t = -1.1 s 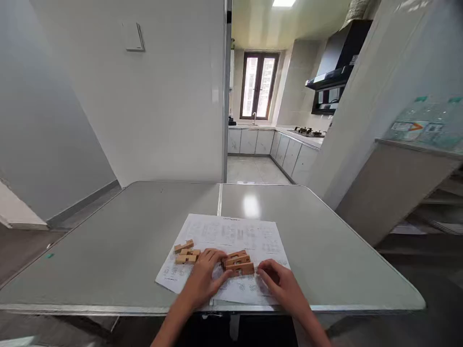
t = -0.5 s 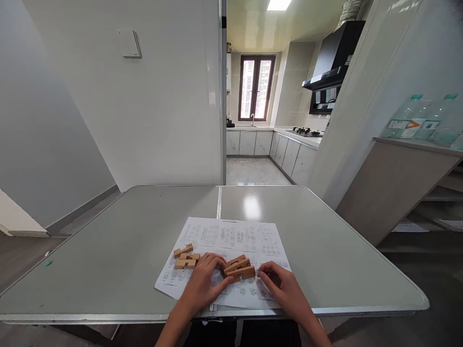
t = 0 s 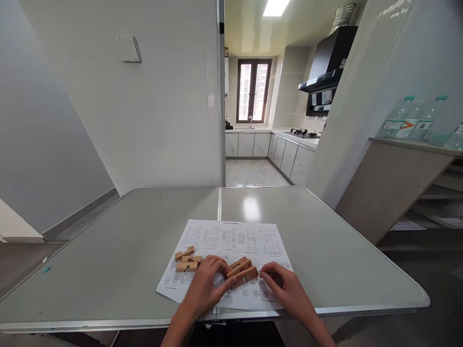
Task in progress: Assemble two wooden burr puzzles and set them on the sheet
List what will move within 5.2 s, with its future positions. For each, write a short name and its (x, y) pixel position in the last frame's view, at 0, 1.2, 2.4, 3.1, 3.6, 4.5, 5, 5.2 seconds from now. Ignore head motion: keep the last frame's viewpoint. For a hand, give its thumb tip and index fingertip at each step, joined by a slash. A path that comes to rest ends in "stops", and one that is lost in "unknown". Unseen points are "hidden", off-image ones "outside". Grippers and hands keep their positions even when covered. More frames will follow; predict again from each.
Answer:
dark notched wooden slat: (245, 277) (250, 284) (262, 280) (259, 277) (261, 272) stops
left hand: (234, 278)/(229, 276) (234, 277)/(231, 269) (230, 268)/(228, 264) (225, 261)/(224, 260) (228, 259)/(227, 266) (232, 257)/(227, 261) (245, 280)/(239, 281) (241, 270)/(240, 276)
right hand: (262, 272)/(262, 278) (249, 302)/(251, 266) (263, 298)/(263, 270) (258, 284)/(249, 276) (262, 269)/(258, 280) (265, 269)/(259, 273) (264, 270)/(258, 275) (262, 271)/(257, 277)

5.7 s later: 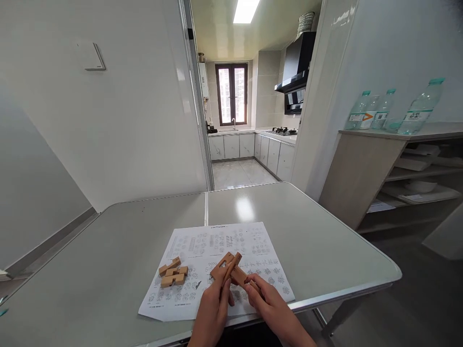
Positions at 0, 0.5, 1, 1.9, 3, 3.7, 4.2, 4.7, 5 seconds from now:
dark notched wooden slat: (221, 265) (221, 265) (221, 265) (221, 265) (221, 265) (226, 270) (234, 265) stops
dark slotted wooden slat: (231, 268) (233, 270) (231, 269) (238, 277) (207, 274) (204, 274) (205, 276) (208, 278) (209, 278)
dark notched wooden slat: (241, 278) (241, 281) (238, 280) (235, 279) (212, 286) (206, 286) (207, 285) (209, 288) (211, 289)
left hand: (231, 280)/(232, 260) (230, 284)/(235, 265) (228, 286)/(230, 264) (232, 292)/(236, 270) (202, 283)/(206, 269) (200, 282)/(205, 272) (200, 282)/(206, 270) (202, 282)/(207, 273) (204, 283)/(208, 273)
right hand: (245, 282)/(243, 294) (244, 286)/(246, 302) (245, 284)/(240, 296) (243, 283)/(245, 300) (239, 273)/(236, 269) (232, 276)/(232, 274) (238, 269)/(240, 276) (238, 269)/(229, 268) (241, 268)/(231, 260)

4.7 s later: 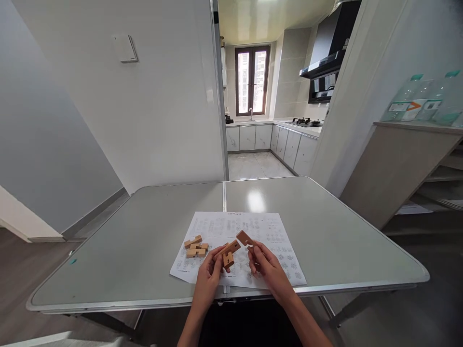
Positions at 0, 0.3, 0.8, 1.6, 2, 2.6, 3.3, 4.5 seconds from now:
dark notched wooden slat: (247, 242) (250, 242) (243, 246) (238, 252) (234, 261) (234, 263) (236, 258) (282, 228)
dark slotted wooden slat: (229, 250) (229, 250) (232, 252) (229, 256) (237, 263) (237, 265) (235, 259) (282, 228)
dark notched wooden slat: (228, 259) (229, 260) (230, 263) (232, 263) (236, 271) (237, 272) (236, 263) (282, 228)
left hand: (223, 253)/(226, 248) (224, 254)/(227, 248) (225, 256)/(230, 250) (225, 260)/(228, 248) (241, 282)/(232, 249) (243, 285)/(234, 252) (240, 275)/(233, 247) (237, 269)/(237, 257)
right hand: (255, 247)/(246, 246) (258, 246)/(247, 239) (247, 256)/(239, 241) (241, 264)/(239, 256) (238, 275)/(236, 263) (241, 281)/(232, 269) (239, 266)/(236, 264) (285, 229)/(285, 231)

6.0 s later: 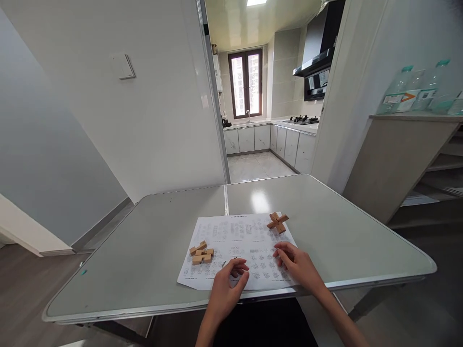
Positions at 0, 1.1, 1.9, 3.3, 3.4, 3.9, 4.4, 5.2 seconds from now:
left hand: (248, 272)/(248, 264) (213, 260)/(210, 245) (210, 262)/(212, 247) stops

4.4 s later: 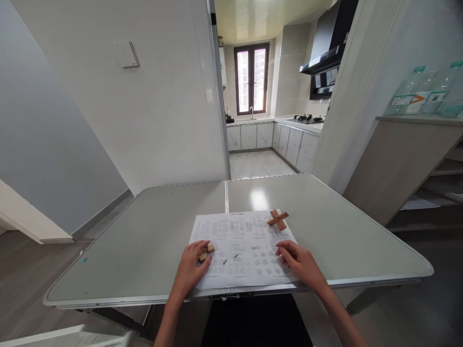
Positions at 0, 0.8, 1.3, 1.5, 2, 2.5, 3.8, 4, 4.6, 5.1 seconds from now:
light notched wooden block: (208, 249) (208, 249) (207, 249) (204, 252) (203, 250) (250, 257) (250, 259) (251, 259) (251, 258) (255, 267)
light notched wooden block: (203, 256) (203, 256) (202, 257) (199, 258) (199, 257) (246, 262) (252, 280) (253, 281) (257, 274) (259, 272)
left hand: (209, 255)/(210, 242) (210, 255)/(211, 243) (209, 255)/(209, 242) (207, 254)/(207, 243) (208, 251)/(204, 239) (253, 263)/(254, 247) (241, 272)/(242, 246) (249, 274)/(246, 247) (247, 278)/(251, 251) (263, 290)/(260, 264)
right hand: (279, 246)/(276, 249) (280, 247)/(276, 249) (280, 247)/(277, 250) (280, 247)/(277, 250) (280, 246)/(277, 249) (280, 247)/(277, 249) (258, 284)/(255, 274) (260, 284)/(257, 278) (264, 274)/(264, 276) (266, 272)/(265, 274)

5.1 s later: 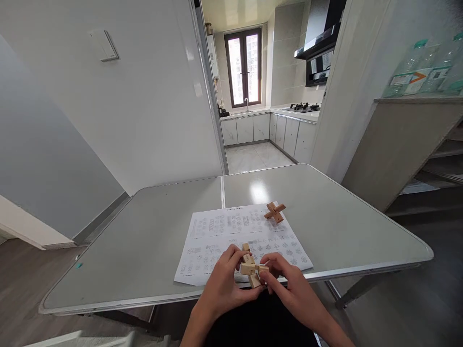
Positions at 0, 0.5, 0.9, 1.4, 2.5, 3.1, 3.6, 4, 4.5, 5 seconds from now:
light notched wooden block: (250, 264) (250, 264) (250, 265) (247, 261) (246, 252) (251, 257) (247, 255) (251, 259) (259, 262) (258, 268)
light notched wooden block: (255, 270) (262, 265) (264, 265) (265, 258) (269, 256) (276, 261) (278, 263) hidden hidden hidden
left hand: (259, 287)/(256, 261) (260, 288)/(255, 255) (258, 282)/(250, 243) (252, 276)/(246, 244) (254, 265)/(246, 239) (258, 274)/(249, 240) (254, 268)/(244, 240) (257, 275)/(248, 242) (252, 278)/(246, 243) (234, 259)/(244, 250)
right hand: (262, 269)/(261, 270) (271, 264)/(266, 262) (277, 260)/(271, 262) (275, 261)/(272, 257) (280, 260)/(274, 253) (287, 255)/(277, 246) (280, 256)/(271, 248) (271, 258)/(272, 272) (261, 264)/(264, 281) (258, 271)/(261, 287)

